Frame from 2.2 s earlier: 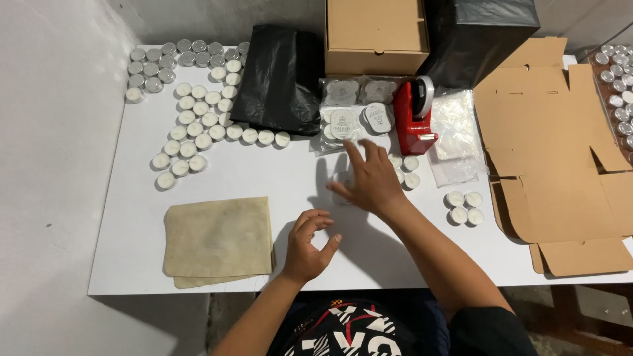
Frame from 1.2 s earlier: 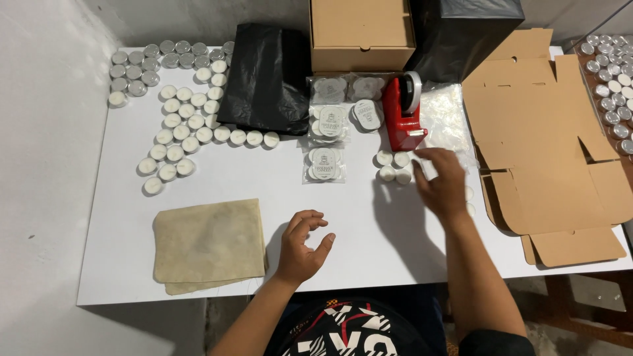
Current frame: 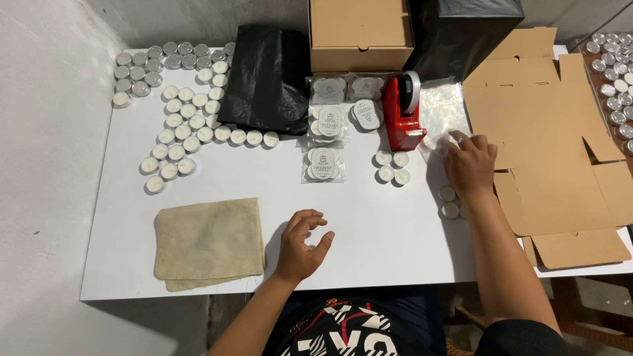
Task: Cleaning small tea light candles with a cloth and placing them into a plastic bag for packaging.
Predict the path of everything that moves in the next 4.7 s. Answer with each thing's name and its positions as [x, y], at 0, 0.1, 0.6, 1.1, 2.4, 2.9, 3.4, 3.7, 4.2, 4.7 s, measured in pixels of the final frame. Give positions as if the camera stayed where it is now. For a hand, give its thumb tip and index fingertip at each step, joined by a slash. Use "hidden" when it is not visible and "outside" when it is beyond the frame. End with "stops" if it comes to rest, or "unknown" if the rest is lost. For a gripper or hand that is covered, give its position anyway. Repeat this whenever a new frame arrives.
clear plastic bag: [442, 138] [441, 139] [444, 132] [448, 133] [341, 226] [335, 209] [327, 206] [331, 207] [340, 206] [341, 209]
white tea light candle: [402, 177] [402, 177] [402, 177] [402, 177] [402, 177] [402, 177] [402, 177] [402, 177] [402, 177] [399, 199]
left hand: [331, 234]/[325, 227] [331, 234]/[325, 227] [331, 233]/[325, 227] [331, 235]/[325, 226] [337, 218]/[334, 217] [334, 215]/[329, 217] [341, 219]/[333, 222] [350, 236]/[323, 208] [332, 229]/[335, 224] [341, 232]/[337, 224]
right hand: [451, 150]/[445, 145] [451, 149]/[447, 145] [462, 148]/[459, 155] [482, 138]/[477, 138] [366, 198]/[379, 176] [341, 244]/[340, 213] [353, 228]/[348, 220] [358, 225]/[353, 223] [356, 241]/[357, 222] [394, 206]/[398, 198]

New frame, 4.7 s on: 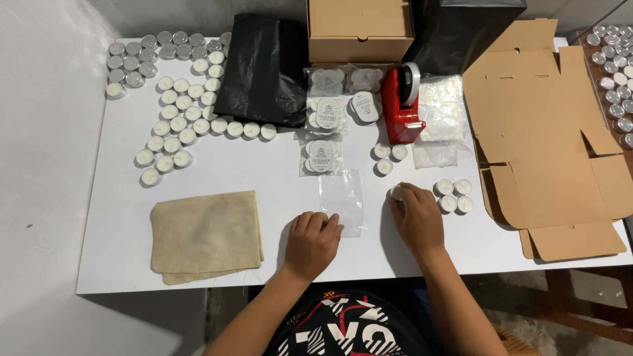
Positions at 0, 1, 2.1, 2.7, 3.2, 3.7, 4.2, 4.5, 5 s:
white tea light candle: [398, 193] [354, 230] [346, 188] stops
white tea light candle: [384, 166] [384, 166] [384, 167] [358, 231] [358, 242] [350, 231] [330, 187] stops
white tea light candle: [399, 151] [399, 151] [399, 151] [399, 151] [399, 151] [399, 151] [399, 151] [399, 151] [397, 196]
left hand: [339, 226]/[335, 218] [346, 225]/[342, 220] [342, 228]/[344, 231] [342, 229]/[342, 228] [345, 227]/[340, 228] [341, 227]/[344, 227] [339, 229]/[345, 229] [340, 229]/[344, 230] [343, 230]/[340, 231]
right hand: [392, 200]/[397, 193] [358, 238]/[360, 234] [384, 189]/[382, 172] [380, 225]/[381, 216] [352, 252]/[363, 234] [351, 239]/[354, 232] [356, 242]/[351, 230] [383, 213]/[378, 205] [392, 200]/[392, 192]

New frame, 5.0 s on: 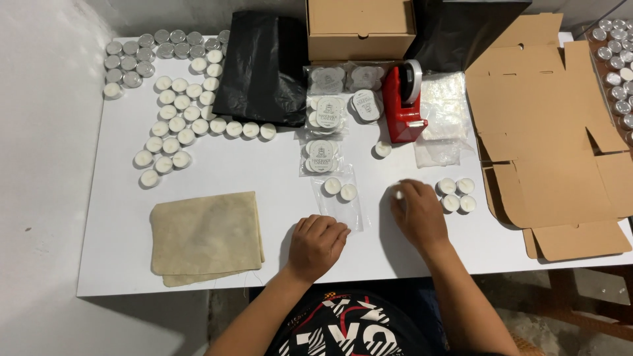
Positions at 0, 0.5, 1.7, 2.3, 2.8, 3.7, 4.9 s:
white tea light candle: [401, 195] [354, 221] [350, 199] stops
white tea light candle: [383, 149] [383, 149] [387, 194] [351, 231] [331, 202] stops
right hand: [395, 199]/[396, 191] [355, 243]/[361, 236] [383, 199]/[384, 191] [350, 245]/[353, 232] [357, 244]/[348, 225] [391, 199]/[398, 227] [372, 133]/[368, 120]

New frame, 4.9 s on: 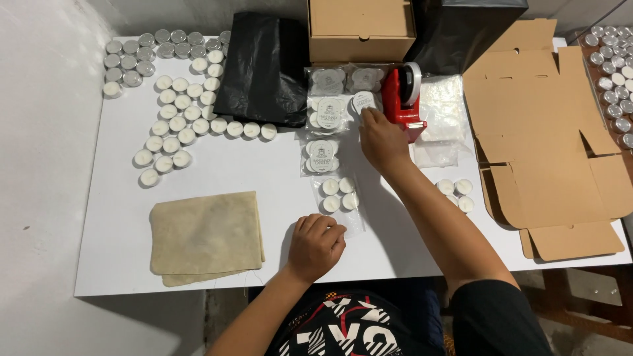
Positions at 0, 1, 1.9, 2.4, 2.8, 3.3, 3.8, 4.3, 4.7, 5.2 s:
white printed label card: [364, 103] [372, 201] [350, 236] [351, 234] [344, 216] [342, 209] [339, 205] [337, 202] stops
right hand: [371, 134]/[367, 121] [384, 202]/[373, 200] [350, 231]/[355, 231] [350, 254]/[350, 221] [348, 241]/[348, 232] [347, 235]/[353, 233] [351, 230]/[358, 228] [348, 220]/[339, 205] [345, 213]/[341, 206] [344, 217]/[336, 203]

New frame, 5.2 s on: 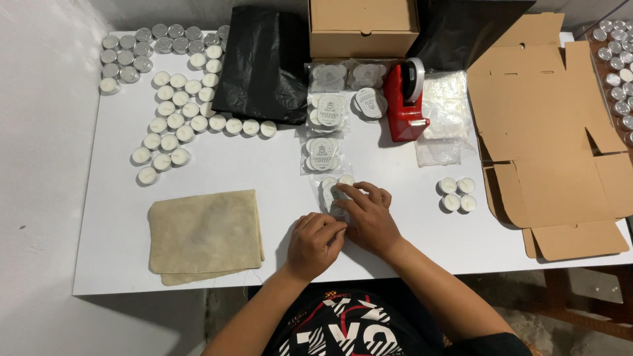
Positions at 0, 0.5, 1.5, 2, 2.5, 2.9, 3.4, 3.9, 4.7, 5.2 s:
clear plastic bag: [333, 198] [332, 197] [335, 199] [334, 199] [335, 197] [335, 199] [343, 212] [340, 232] [339, 226] [341, 224]
white tea light candle: [346, 180] hidden hidden hidden hidden hidden hidden hidden [347, 239] [349, 236]
left hand: [340, 228]/[345, 229] [349, 232]/[344, 225] [345, 236]/[337, 206] [337, 227]/[334, 213] [336, 225]/[332, 221] [324, 239]/[334, 217] [329, 225]/[334, 224] [322, 221]/[326, 222] [330, 224]/[328, 218] [329, 217]/[327, 215]
right hand: [344, 217]/[335, 203] [336, 222]/[332, 196] [347, 213]/[348, 188] [358, 212]/[355, 194] [355, 217]/[357, 204] [370, 224]/[360, 202] [368, 217]/[356, 215] [357, 226]/[353, 222] [354, 217]/[352, 212] [361, 210]/[359, 206]

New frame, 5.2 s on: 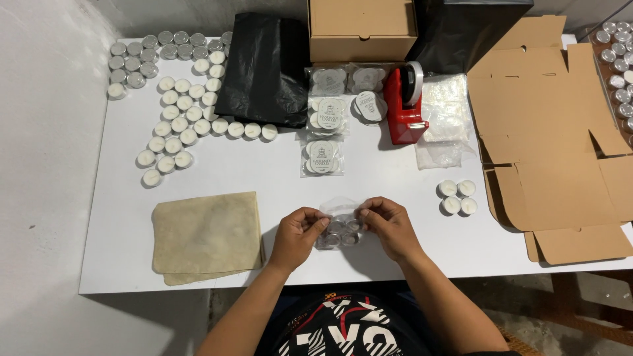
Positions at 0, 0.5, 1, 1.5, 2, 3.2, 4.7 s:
clear plastic bag: [340, 226] [339, 225] [340, 231] [340, 236] stops
white tea light candle: [332, 239] [332, 240] [332, 245] [331, 248] [335, 252] hidden hidden
left hand: [328, 219]/[327, 217] [328, 219]/[327, 215] [323, 216]/[328, 210] [320, 222]/[323, 218] [324, 238]/[327, 238] [341, 258]/[339, 239] [341, 257]/[338, 238]
right hand: [361, 212]/[359, 209] [360, 212]/[360, 205] [357, 215]/[356, 210] [361, 224]/[355, 211] [361, 235]/[360, 233] [360, 243]/[354, 235] [416, 133]/[414, 142]

